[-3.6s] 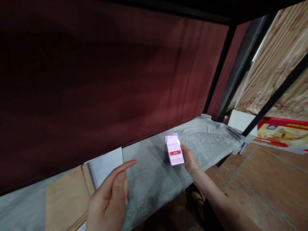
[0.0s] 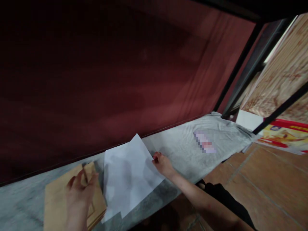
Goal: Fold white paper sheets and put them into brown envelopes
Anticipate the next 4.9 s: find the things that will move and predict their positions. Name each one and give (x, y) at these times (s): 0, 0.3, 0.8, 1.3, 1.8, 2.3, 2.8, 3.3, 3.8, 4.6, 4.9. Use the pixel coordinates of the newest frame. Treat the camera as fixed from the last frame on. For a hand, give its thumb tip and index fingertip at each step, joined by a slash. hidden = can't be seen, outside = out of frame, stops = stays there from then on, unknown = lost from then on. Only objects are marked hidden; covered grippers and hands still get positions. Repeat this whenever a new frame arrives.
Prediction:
white paper sheet: (136, 173) (156, 158) (167, 160) (165, 158) (166, 154) (165, 157) (165, 157) (165, 157) (166, 156) stops
right hand: (155, 162)/(153, 161) (171, 154)/(171, 155) (181, 156)/(179, 155) (173, 161)/(170, 151) (172, 163)/(169, 153) (176, 159)/(175, 149) (169, 156)/(166, 148) (174, 152)/(174, 144) (179, 151)/(177, 145) (173, 153)/(169, 147) (171, 155)/(169, 147)

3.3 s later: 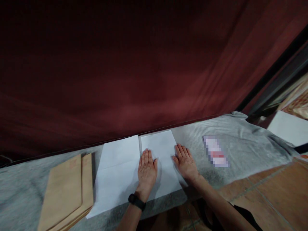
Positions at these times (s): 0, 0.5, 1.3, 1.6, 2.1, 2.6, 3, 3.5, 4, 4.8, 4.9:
white paper sheet: (161, 162) (162, 162) (162, 163) (163, 163) (163, 163) (163, 163) (163, 163) (163, 163) (165, 162) (169, 160) (168, 158)
left hand: (156, 161)/(150, 152) (163, 166)/(159, 155) (165, 166)/(164, 155) (163, 166)/(162, 155) (166, 171)/(165, 159) (165, 176)/(162, 162) (175, 199)/(177, 176) (159, 199)/(173, 182) (159, 191)/(167, 185) (151, 173)/(155, 170) (152, 169)/(154, 169)
right hand: (174, 157)/(176, 147) (180, 157)/(178, 149) (171, 159)/(168, 150) (169, 160)/(168, 151) (174, 164)/(175, 152) (180, 166)/(180, 155) (177, 173)/(174, 161) (190, 174)/(178, 164) (197, 182)/(183, 173) (193, 169)/(190, 171) (191, 168)/(187, 166)

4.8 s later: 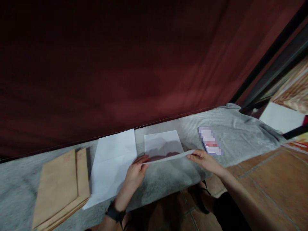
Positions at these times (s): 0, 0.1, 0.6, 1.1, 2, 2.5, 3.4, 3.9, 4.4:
white paper sheet: (165, 150) (164, 149) (163, 146) (168, 160) (167, 149) stops
left hand: (146, 164)/(151, 161) (147, 160)/(150, 160) (150, 156)/(150, 154) (152, 175)/(158, 171) (151, 154)/(149, 158) (151, 149)/(148, 151) (152, 147)/(149, 149) (151, 146)/(149, 148) (154, 148)/(152, 141)
right hand: (188, 157)/(185, 160) (186, 157)/(182, 155) (183, 153)/(183, 156) (186, 166)/(182, 165) (185, 153)/(186, 158) (183, 148)/(185, 149) (171, 144)/(174, 140) (170, 145)/(171, 138) (164, 149)/(168, 138)

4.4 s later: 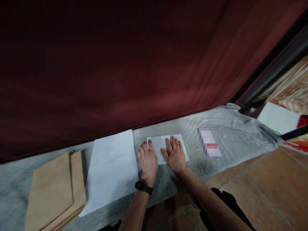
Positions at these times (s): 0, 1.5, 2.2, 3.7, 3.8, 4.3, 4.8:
left hand: (153, 150)/(152, 142) (158, 153)/(152, 144) (165, 154)/(160, 144) (163, 155)/(155, 145) (163, 154)/(155, 145) (163, 154)/(155, 145) (172, 161)/(170, 149)
right hand: (164, 151)/(168, 140) (169, 149)/(169, 139) (175, 147)/(177, 137) (180, 147)/(182, 138) (181, 147)/(183, 138) (183, 146)/(182, 146) (183, 147)/(182, 146)

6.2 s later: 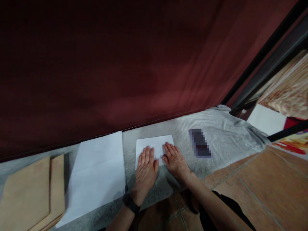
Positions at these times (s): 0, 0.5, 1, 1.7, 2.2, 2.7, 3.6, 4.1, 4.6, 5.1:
white paper sheet: (156, 151) (156, 151) (156, 151) (156, 151) (157, 152) (156, 151) (153, 155) (147, 158) (160, 136) (154, 149)
left hand: (155, 161)/(153, 150) (158, 164)/(154, 151) (158, 164)/(155, 152) (157, 165)/(155, 153) (156, 164)/(153, 151) (139, 152)/(135, 145) (141, 157)/(139, 152) (137, 157)/(135, 154) (136, 152)/(137, 149) (144, 159)/(142, 156)
right hand: (164, 157)/(163, 147) (167, 154)/(168, 144) (158, 156)/(156, 147) (170, 146)/(173, 138) (172, 147)/(172, 149) (170, 145)/(172, 145) (164, 155)/(163, 151) (165, 155)/(164, 141) (172, 146)/(170, 141) (165, 155)/(166, 152)

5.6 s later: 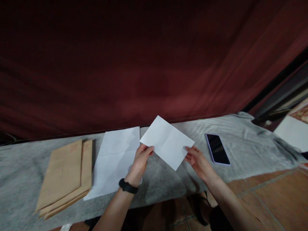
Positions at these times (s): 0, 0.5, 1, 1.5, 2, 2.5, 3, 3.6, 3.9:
white paper sheet: (167, 141) (168, 148) (167, 153) (167, 156) stops
left hand: (155, 148)/(153, 147) (159, 151)/(156, 142) (158, 152)/(152, 138) (159, 155)/(161, 144) (177, 173)/(173, 158) (180, 184)/(178, 169) (179, 183)/(178, 166) (170, 179)/(168, 162) (160, 172)/(159, 156)
right hand: (185, 149)/(184, 146) (182, 151)/(180, 149) (179, 162)/(177, 156) (174, 158)/(171, 149) (175, 156)/(172, 146) (167, 160)/(162, 152) (170, 151)/(167, 143) (170, 159)/(168, 147) (170, 166)/(168, 153)

